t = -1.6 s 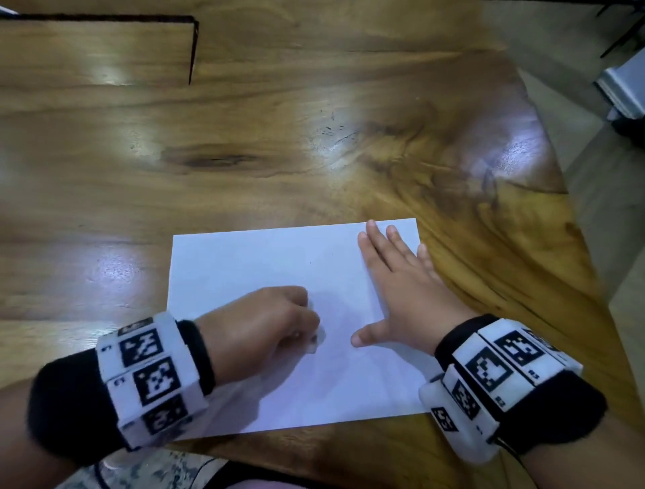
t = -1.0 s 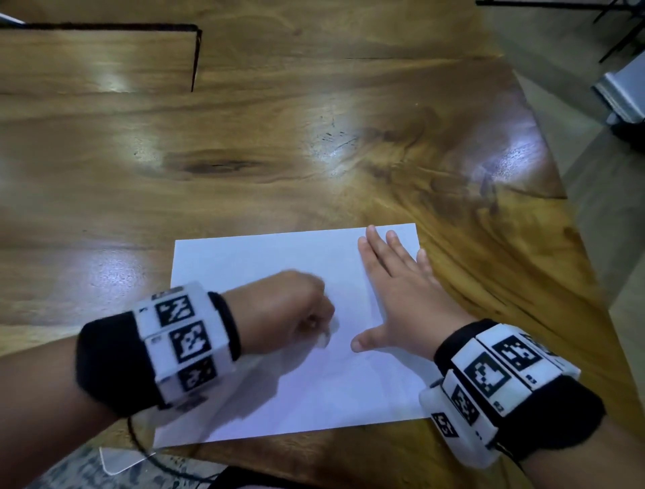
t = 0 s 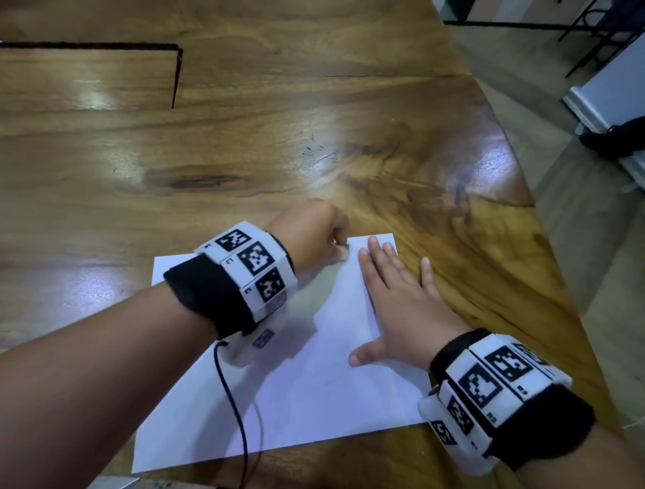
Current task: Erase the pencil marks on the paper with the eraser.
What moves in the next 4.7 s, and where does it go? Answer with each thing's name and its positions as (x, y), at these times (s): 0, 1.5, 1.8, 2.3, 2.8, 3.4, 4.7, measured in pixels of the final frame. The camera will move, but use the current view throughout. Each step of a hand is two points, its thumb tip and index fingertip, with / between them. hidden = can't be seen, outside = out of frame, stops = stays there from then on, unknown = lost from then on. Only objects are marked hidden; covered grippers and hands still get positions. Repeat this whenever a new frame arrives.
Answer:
small white eraser: (343, 253) (330, 255) (316, 278) (334, 273) (345, 280) (323, 331) (355, 285)
left hand: (347, 246)/(345, 241) (333, 251)/(327, 249) (321, 275)/(314, 270) (340, 272)/(332, 267) (349, 278)/(344, 275) (326, 324)/(325, 326) (353, 279)/(347, 283)
right hand: (342, 361)/(363, 245) (345, 362)/(350, 244) (346, 363)/(350, 244) (345, 363)/(361, 240) (343, 364)/(364, 239) (354, 360)/(375, 244) (356, 369)/(377, 250)

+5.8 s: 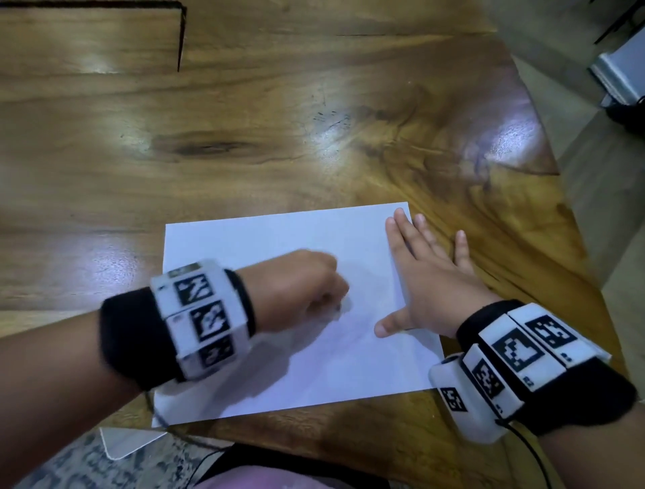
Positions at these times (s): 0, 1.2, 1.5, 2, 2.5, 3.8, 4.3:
white sheet of paper: (293, 303) (293, 303) (293, 303) (293, 303) (293, 303) (293, 303) (274, 298)
small white eraser: (335, 313) (365, 313) (322, 364) (318, 364) (319, 353) (328, 288) (303, 275)
left hand: (333, 306)/(322, 308) (372, 308)/(364, 306) (311, 353)/(303, 360) (305, 365)/(297, 364) (309, 354)/(295, 354) (334, 280)/(343, 276) (305, 268)/(309, 271)

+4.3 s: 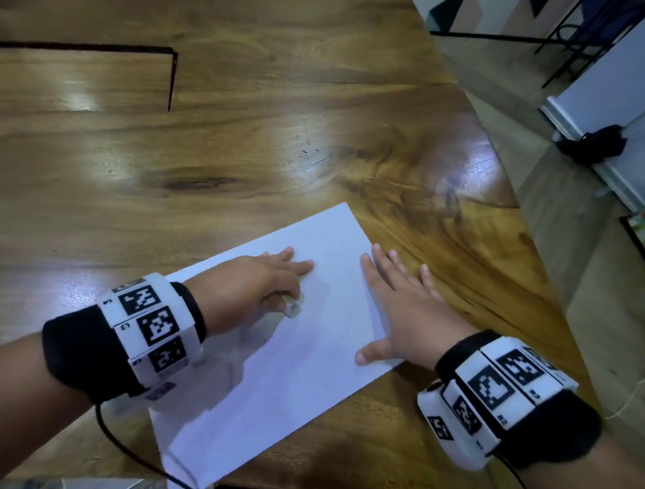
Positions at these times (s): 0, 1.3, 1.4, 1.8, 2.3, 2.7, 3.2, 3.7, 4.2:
small white eraser: (291, 305) (308, 248) (311, 249) (314, 242) (314, 250) (304, 241) (297, 261) (312, 289) (312, 291)
left hand: (294, 299)/(297, 302) (314, 249)/(306, 241) (313, 248)/(308, 243) (315, 236)/(311, 232) (315, 247)/(309, 245) (308, 239)/(299, 237) (302, 258)/(288, 258) (317, 285)/(306, 285) (313, 284)/(303, 289)
right hand: (348, 358)/(363, 249) (313, 330)/(326, 239) stops

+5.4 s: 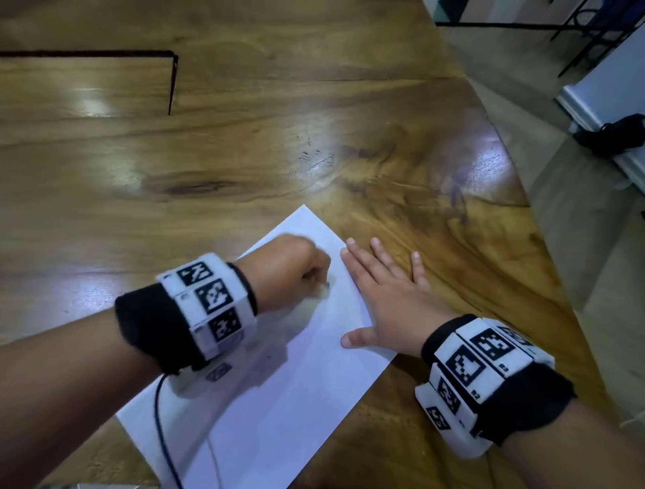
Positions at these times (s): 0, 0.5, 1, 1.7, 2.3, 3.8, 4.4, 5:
small white eraser: (322, 289) (330, 259) (337, 258) (315, 322) (337, 261) (335, 287) (329, 261) (326, 304)
left hand: (331, 283)/(322, 279) (335, 255)/(329, 253) (341, 252)/(335, 246) (320, 314)/(311, 316) (343, 254)/(336, 255) (334, 282)/(328, 288) (332, 253)/(325, 250) (327, 298)/(320, 304)

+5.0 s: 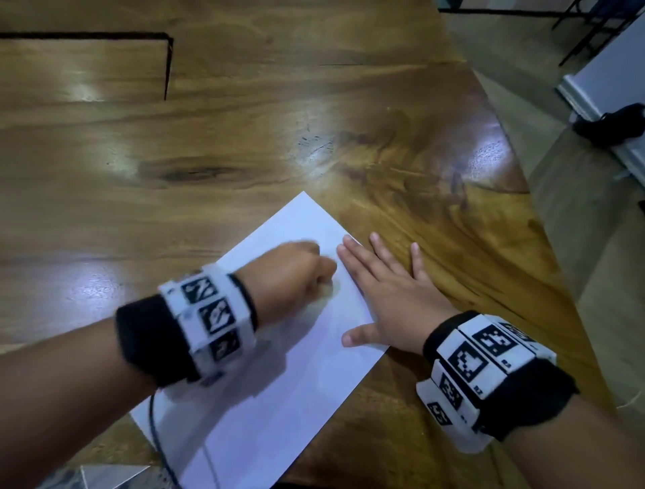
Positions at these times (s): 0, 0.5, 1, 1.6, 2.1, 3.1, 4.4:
small white eraser: (326, 289) (314, 327) (338, 326) (343, 293) (331, 343) (345, 326) (359, 266)
left hand: (327, 284)/(320, 290) (323, 316)/(309, 315) (339, 316)/(328, 322) (349, 283)/(339, 284) (337, 333)/(326, 335) (346, 315)/(343, 326) (359, 256)/(355, 253)
right hand: (334, 338)/(339, 241) (341, 347)/(364, 248) (339, 349)/(365, 249) (339, 349)/(365, 249) (344, 364)/(366, 250) (352, 374)/(364, 253) (342, 354)/(381, 258)

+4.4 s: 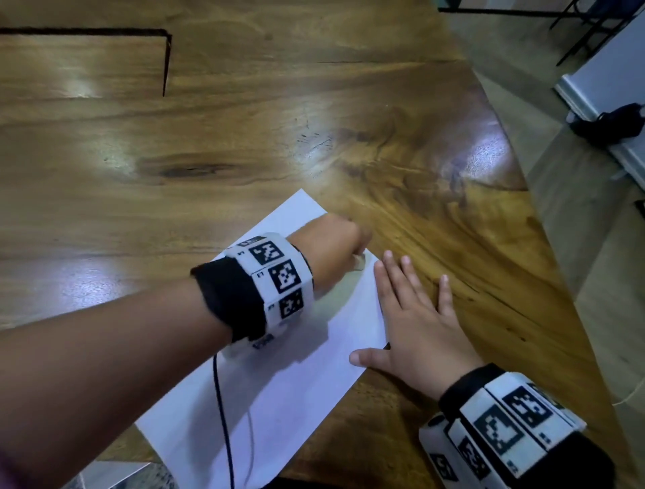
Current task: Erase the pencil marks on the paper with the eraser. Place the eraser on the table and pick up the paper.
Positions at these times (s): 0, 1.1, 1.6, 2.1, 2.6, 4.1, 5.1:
white sheet of paper: (262, 348) (262, 348) (262, 348) (262, 348) (262, 348) (262, 348) (278, 294)
small white eraser: (359, 262) (329, 340) (322, 297) (315, 254) (337, 252) (349, 322) (245, 170)
left hand: (359, 252)/(355, 250) (334, 328)/(331, 326) (329, 293)/(316, 292) (324, 251)/(314, 251) (345, 248)/(337, 247) (341, 308)/(339, 318) (242, 163)/(238, 155)
right hand: (341, 350)/(380, 254) (339, 351)/(357, 240) (341, 347)/(358, 239) (340, 347)/(358, 239) (340, 347)/(358, 239) (341, 352)/(370, 239) (355, 337)/(407, 252)

